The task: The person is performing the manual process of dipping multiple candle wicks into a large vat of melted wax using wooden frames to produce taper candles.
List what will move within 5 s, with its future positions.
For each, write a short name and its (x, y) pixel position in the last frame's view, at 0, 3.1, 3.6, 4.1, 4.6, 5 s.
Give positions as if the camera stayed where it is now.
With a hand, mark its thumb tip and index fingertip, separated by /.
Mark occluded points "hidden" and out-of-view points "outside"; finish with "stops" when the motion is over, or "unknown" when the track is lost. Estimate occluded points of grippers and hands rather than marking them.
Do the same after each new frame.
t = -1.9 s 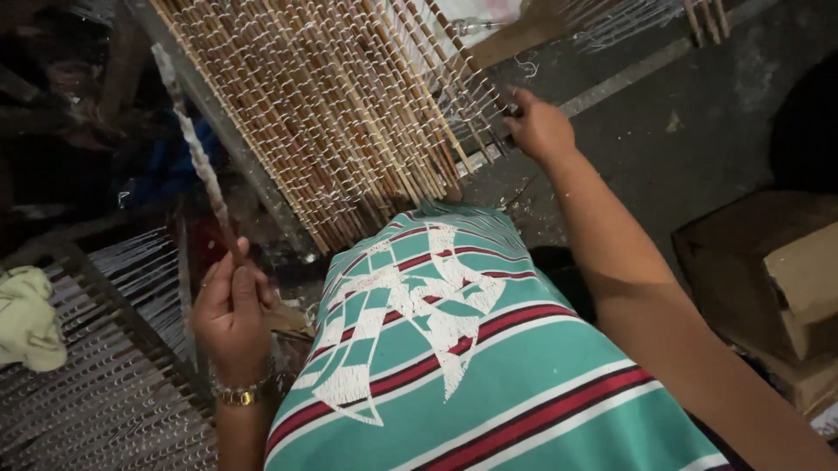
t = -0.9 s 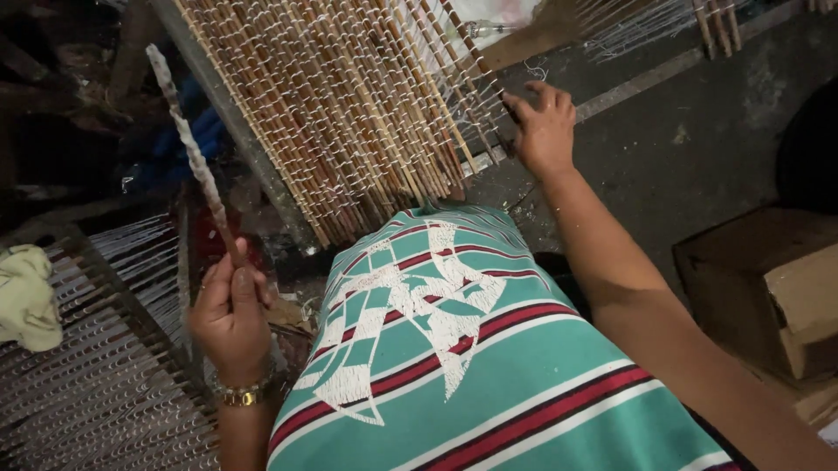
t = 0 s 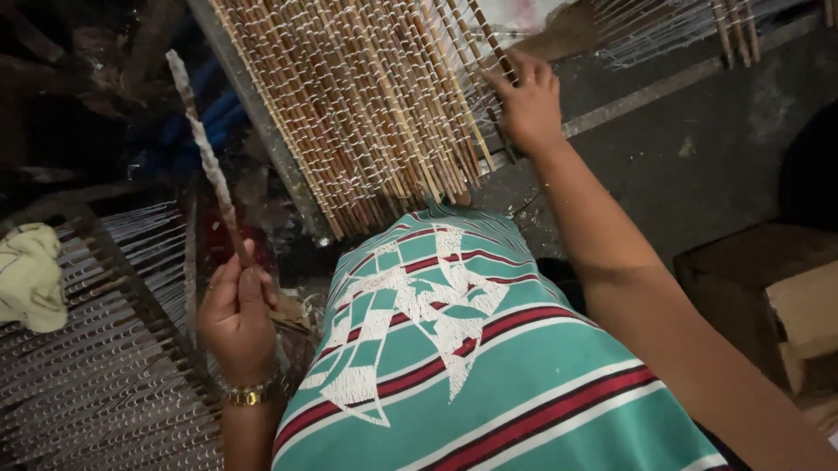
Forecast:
wax-coated wooden stick: (234, 235) (513, 467) outside outside outside outside
bunch of three wooden rods with hanging wicks: (465, 39) outside outside outside (585, 440) (567, 437)
left hand: (251, 271)/(250, 245) (509, 457)/(541, 459) outside outside outside outside
right hand: (520, 106)/(483, 69) outside outside outside outside outside

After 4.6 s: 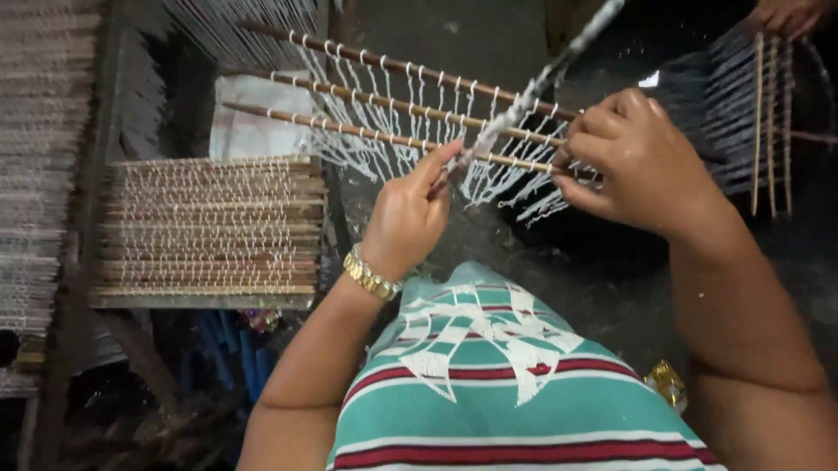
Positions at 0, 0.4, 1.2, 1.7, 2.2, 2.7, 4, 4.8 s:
wax-coated wooden stick: (469, 157) (516, 172) (445, 131) (412, 120) (391, 126) (367, 119) (385, 138) (484, 248)
bunch of three wooden rods with hanging wicks: (412, 109) (423, 126) (448, 176) (451, 185) (456, 184) (464, 182) (498, 146) (507, 126)
left hand: (437, 182)/(458, 141) (479, 196)/(500, 144) (416, 170)/(437, 132) (393, 167)/(409, 121) (373, 166)/(386, 132) (359, 159)/(359, 119) (366, 171)/(381, 138) (452, 193)/(478, 170)
right hand: (564, 176)/(566, 162) (560, 192)/(569, 181) (560, 227)/(566, 216) (570, 235)/(573, 225) (579, 239)/(584, 228) (583, 239)/(587, 228) (626, 226)/(635, 217) (647, 217)/(657, 200)

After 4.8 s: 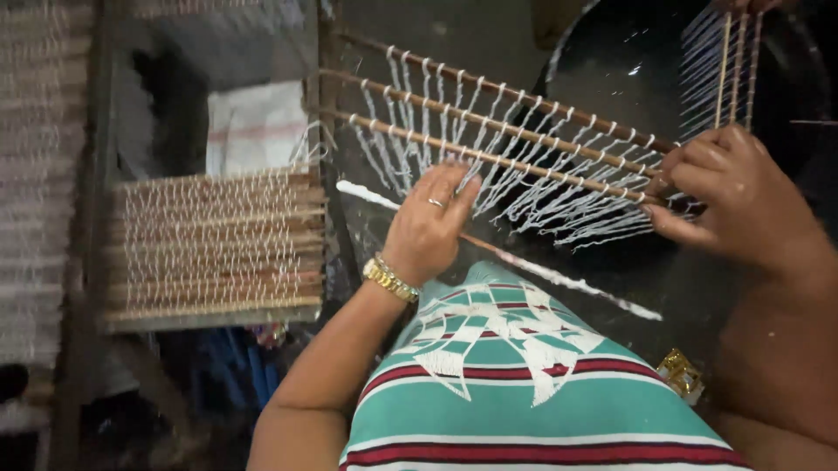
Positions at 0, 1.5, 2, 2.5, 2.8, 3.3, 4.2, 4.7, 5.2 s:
wax-coated wooden stick: (491, 250) (404, 204) (513, 205) (510, 235) (478, 226) (442, 278) (433, 291) (466, 216) (606, 130)
bunch of three wooden rods with hanging wicks: (504, 128) (617, 39) (664, 46) (710, 53) (772, 29) (669, 83) (692, 77) (687, 73) (673, 74)
left hand: (455, 198)/(479, 173) (397, 215)/(399, 207) (495, 219)/(510, 194) (501, 242)/(494, 244) (471, 234)/(472, 230) (438, 285)/(438, 284) (434, 296)/(431, 300) (463, 219)/(460, 238) (605, 137)/(602, 132)
right hand: (651, 208)/(659, 191) (738, 132)/(759, 122) unknown

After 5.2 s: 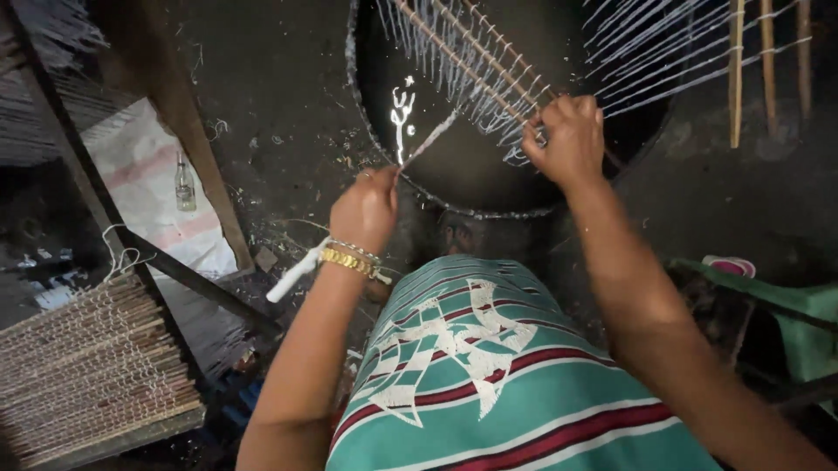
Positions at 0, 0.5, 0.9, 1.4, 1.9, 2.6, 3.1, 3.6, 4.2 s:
wax-coated wooden stick: (399, 170) (404, 165) (383, 135) (333, 87) (335, 84) (334, 106) (298, 254) (315, 291) (322, 301)
bunch of three wooden rods with hanging wicks: (478, 50) (476, 53) (472, 49) (464, 44) (461, 44) (470, 44) (474, 50) (489, 52) (490, 59)
left hand: (397, 183)/(398, 172) (401, 178)/(402, 168) (381, 153)/(380, 150) (328, 109)/(326, 103) (325, 107)/(329, 100) (334, 116)/(333, 110) (298, 264)/(296, 258) (317, 300)/(315, 297) (324, 310)/(323, 312)
right hand: (526, 132)/(540, 127) (527, 133)/(540, 128) (531, 135)/(541, 131) (536, 142)/(547, 136) (534, 143)/(548, 135) (536, 137)/(547, 133) (539, 129)/(549, 130) (544, 133)/(552, 131) (539, 140)/(551, 135)

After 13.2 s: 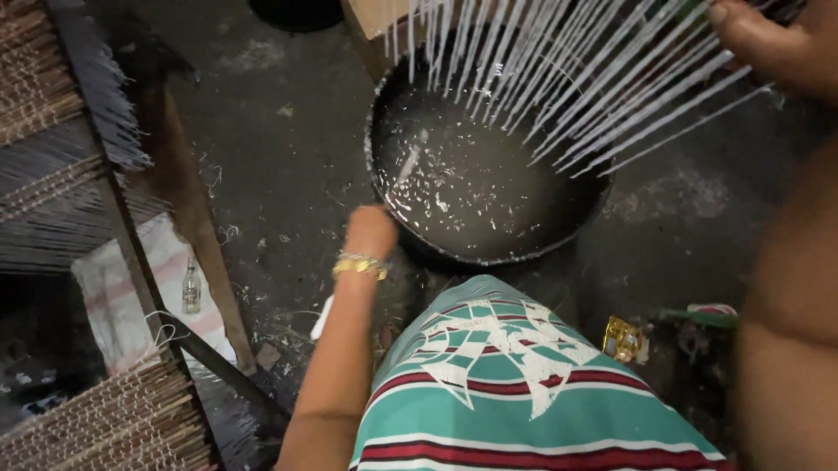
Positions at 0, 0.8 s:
wax-coated wooden stick: (386, 207) (393, 101)
left hand: (379, 221)/(386, 225) (391, 118)/(388, 100)

